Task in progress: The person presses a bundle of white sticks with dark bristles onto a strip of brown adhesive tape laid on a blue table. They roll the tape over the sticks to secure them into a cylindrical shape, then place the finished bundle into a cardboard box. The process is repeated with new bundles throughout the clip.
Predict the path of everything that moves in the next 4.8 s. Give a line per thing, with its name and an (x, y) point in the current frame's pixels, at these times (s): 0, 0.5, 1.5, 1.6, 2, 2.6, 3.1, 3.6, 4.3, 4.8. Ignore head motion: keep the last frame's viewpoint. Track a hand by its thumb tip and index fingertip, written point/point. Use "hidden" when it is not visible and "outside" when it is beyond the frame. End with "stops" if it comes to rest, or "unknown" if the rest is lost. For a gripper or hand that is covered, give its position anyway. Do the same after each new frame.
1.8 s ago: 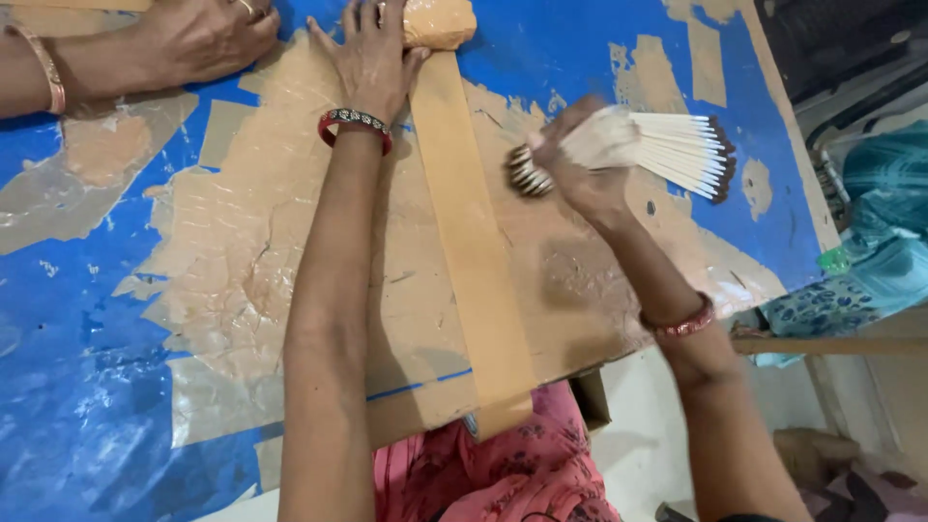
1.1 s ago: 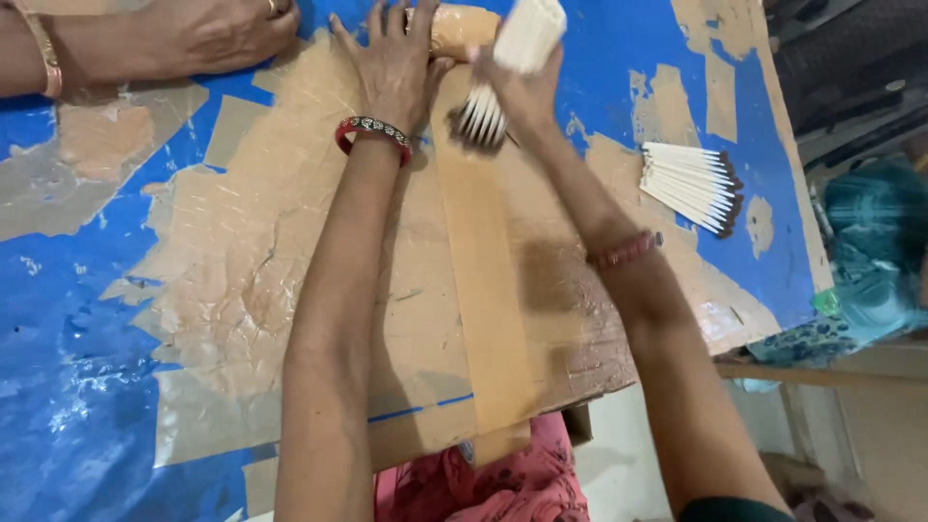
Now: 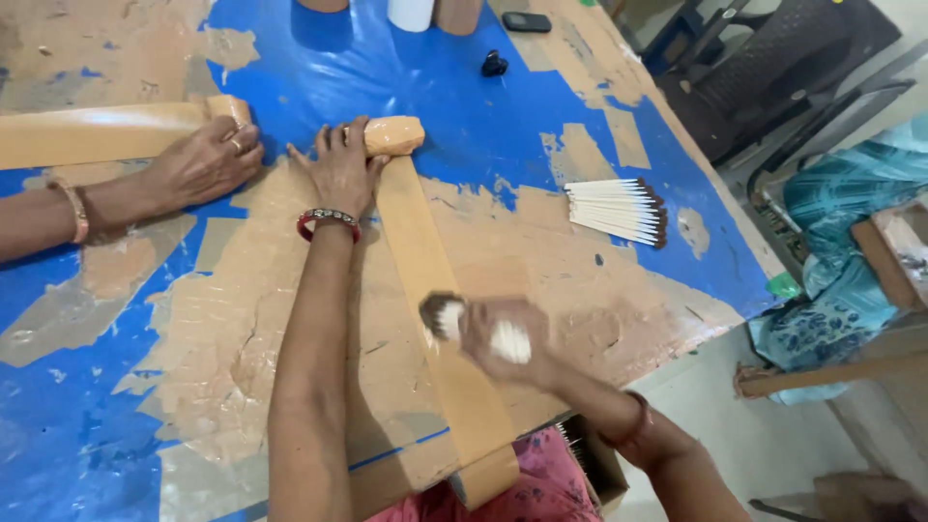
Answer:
bundle of white brushes with dark bristles: (476, 328) (590, 462) (398, 159) (411, 145) (506, 339) (526, 419) (444, 218) (424, 157) (506, 152) (508, 147)
rolled wad of brown tape: (387, 136) (390, 146) (373, 135) (377, 142) (385, 145) (405, 150) (397, 148) (389, 148) (399, 146) (399, 184)
left hand: (389, 160)/(365, 120) (388, 165)/(366, 125) (380, 160)/(360, 120) (382, 163)/(361, 122) (382, 167)/(362, 128) (394, 168)/(372, 135) (392, 173)/(372, 132) (393, 171)/(381, 122) (387, 172)/(400, 141) (396, 140)/(378, 158)
right hand: (463, 341)/(486, 334) (583, 465)/(618, 469) (376, 138)/(387, 136) (386, 125)/(405, 122) (483, 327)/(501, 334) (506, 403)/(528, 414) (424, 196)/(442, 191) (398, 146)/(401, 125) (439, 175)/(462, 142) (437, 171)/(455, 123)

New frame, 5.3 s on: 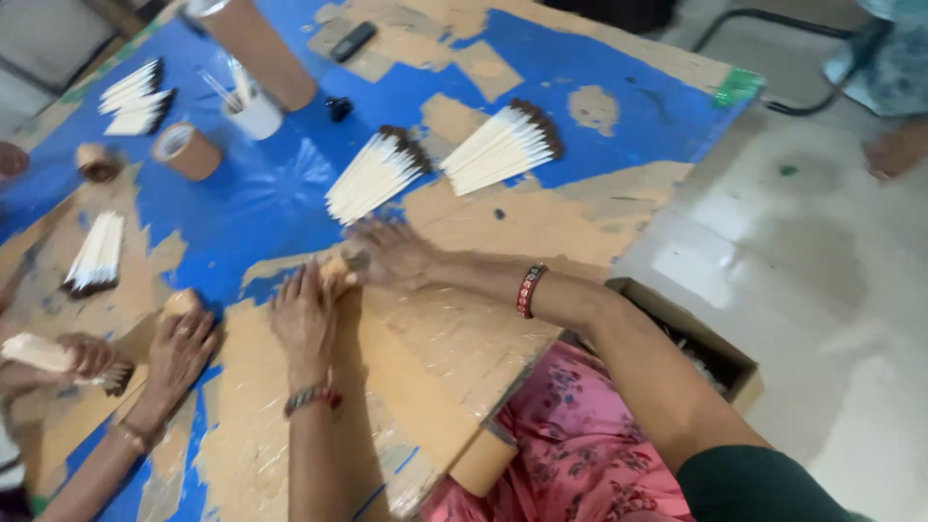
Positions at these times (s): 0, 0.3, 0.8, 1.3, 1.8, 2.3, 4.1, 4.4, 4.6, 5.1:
rolled wad of brown tape: (336, 273) (346, 302) (380, 353) (417, 388) (424, 422) (468, 445) (301, 213) (285, 218) (298, 220) (310, 210)
roll of brown packing tape: (483, 460) (483, 460) (505, 466) (489, 490) (492, 489) (498, 492) hidden (561, 465) (536, 459) (544, 454)
left hand: (327, 278)/(313, 264) (340, 296)/(327, 288) (363, 343)/(348, 349) (426, 397)/(399, 367) (445, 433)/(409, 393) (461, 453)/(450, 449) (309, 230)/(276, 204) (299, 234)/(253, 212) (311, 239)/(262, 216) (324, 231)/(274, 208)
right hand: (351, 283)/(351, 232) (398, 318)/(381, 281) (565, 425)/(553, 455) (531, 480)/(536, 463) (531, 521)/(543, 508) (516, 516)/(526, 506) unknown

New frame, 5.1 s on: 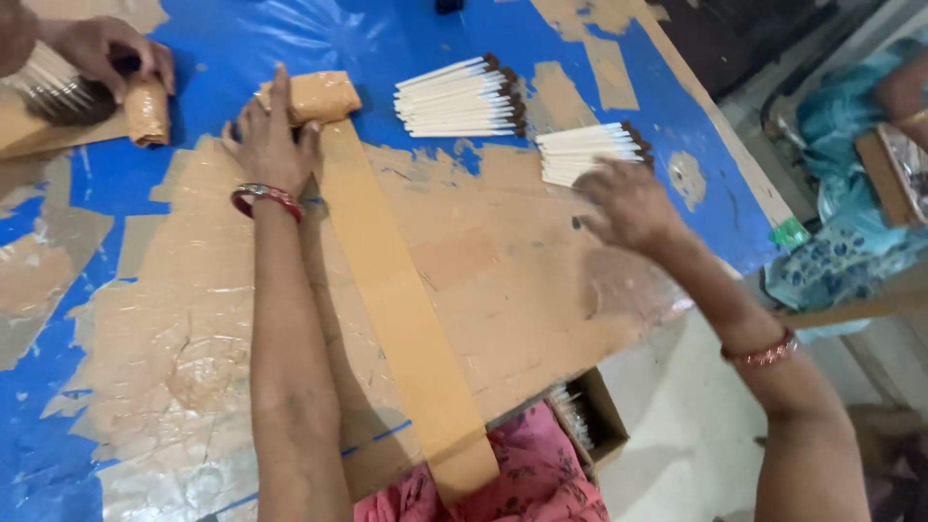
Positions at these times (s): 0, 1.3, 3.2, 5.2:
bundle of white brushes with dark bristles: (594, 154) (636, 218) (364, 90) (597, 403)
left hand: (316, 129)/(274, 68) (312, 117)/(277, 58) (303, 120)/(289, 124) unknown
right hand: (583, 219)/(578, 194) (608, 221)/(601, 211) (341, 91)/(358, 95) (557, 425)/(558, 418)

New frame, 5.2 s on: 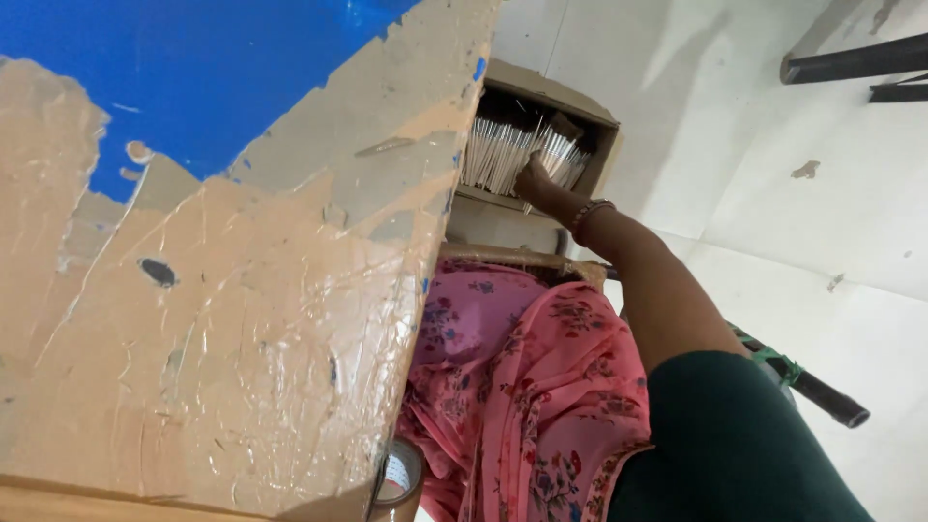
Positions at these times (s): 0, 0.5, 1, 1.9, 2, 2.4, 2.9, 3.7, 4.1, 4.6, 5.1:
right hand: (532, 198)/(530, 190) (479, 226)/(472, 207) (489, 228)/(487, 216) outside outside outside (17, 236)/outside unknown

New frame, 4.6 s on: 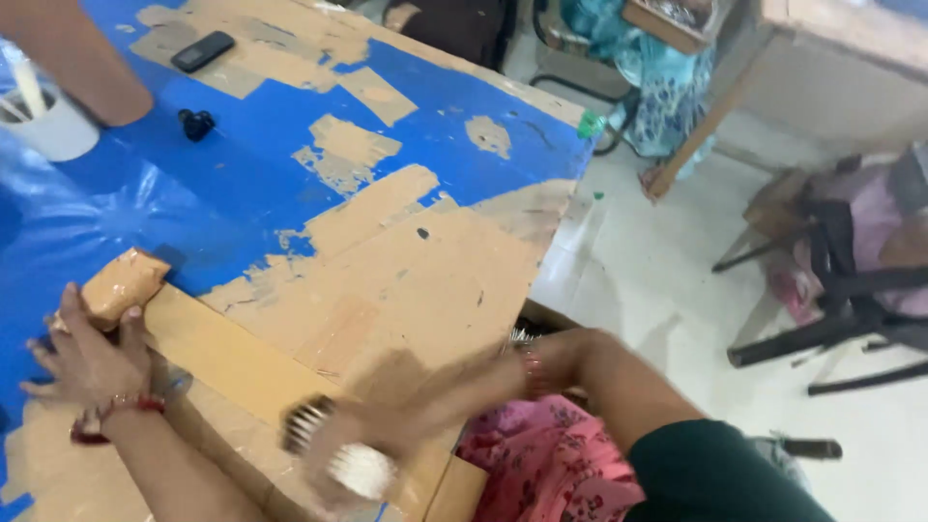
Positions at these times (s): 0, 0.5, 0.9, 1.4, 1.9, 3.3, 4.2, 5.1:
bundle of white brushes with dark bristles: (341, 449) (330, 466) (320, 481) (125, 304) (247, 362) (323, 334) (160, 335) (461, 454)
rolled wad of brown tape: (116, 290) (124, 295) (121, 293) (89, 271) (87, 285) (89, 278) (96, 272) (113, 286)
left hand: (137, 311)/(73, 295) (143, 319)/(78, 297) (139, 318)/(68, 291) (110, 297)/(41, 270) (106, 304)/(29, 287) (115, 298)/(37, 271) (116, 294)/(49, 270) (133, 307)/(63, 283)

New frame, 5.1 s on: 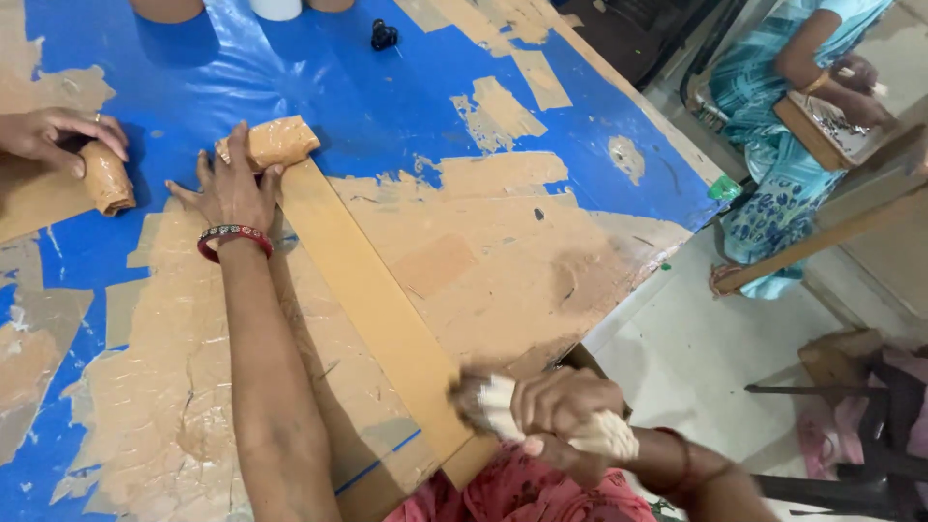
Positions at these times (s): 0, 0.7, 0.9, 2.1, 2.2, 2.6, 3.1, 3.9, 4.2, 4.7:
bundle of white brushes with dark bristles: (544, 418) (301, 240) (296, 160) (477, 404) (476, 398) (415, 292) (292, 128) (508, 382) (492, 398) (409, 299)
rolled wad of brown tape: (273, 144) (274, 139) (258, 137) (266, 133) (268, 135) (266, 132) (250, 122) (278, 124) (276, 124) (259, 125)
left hand: (279, 169)/(240, 123) (281, 167)/(239, 122) (270, 164)/(232, 120) (273, 157)/(233, 114) (274, 157)/(233, 113) (273, 151)/(232, 106) (264, 145)/(227, 99) (266, 140)/(246, 140) (269, 145)/(238, 127) (266, 147)/(223, 106)
right hand: (515, 446)/(552, 445) (279, 256)/(277, 222) (259, 148)/(271, 132) (462, 410)/(493, 409) (454, 407)/(485, 407) (373, 267)/(393, 273) (256, 118)/(265, 99) (486, 392)/(510, 380) (480, 423)/(515, 415) (374, 300)/(392, 291)

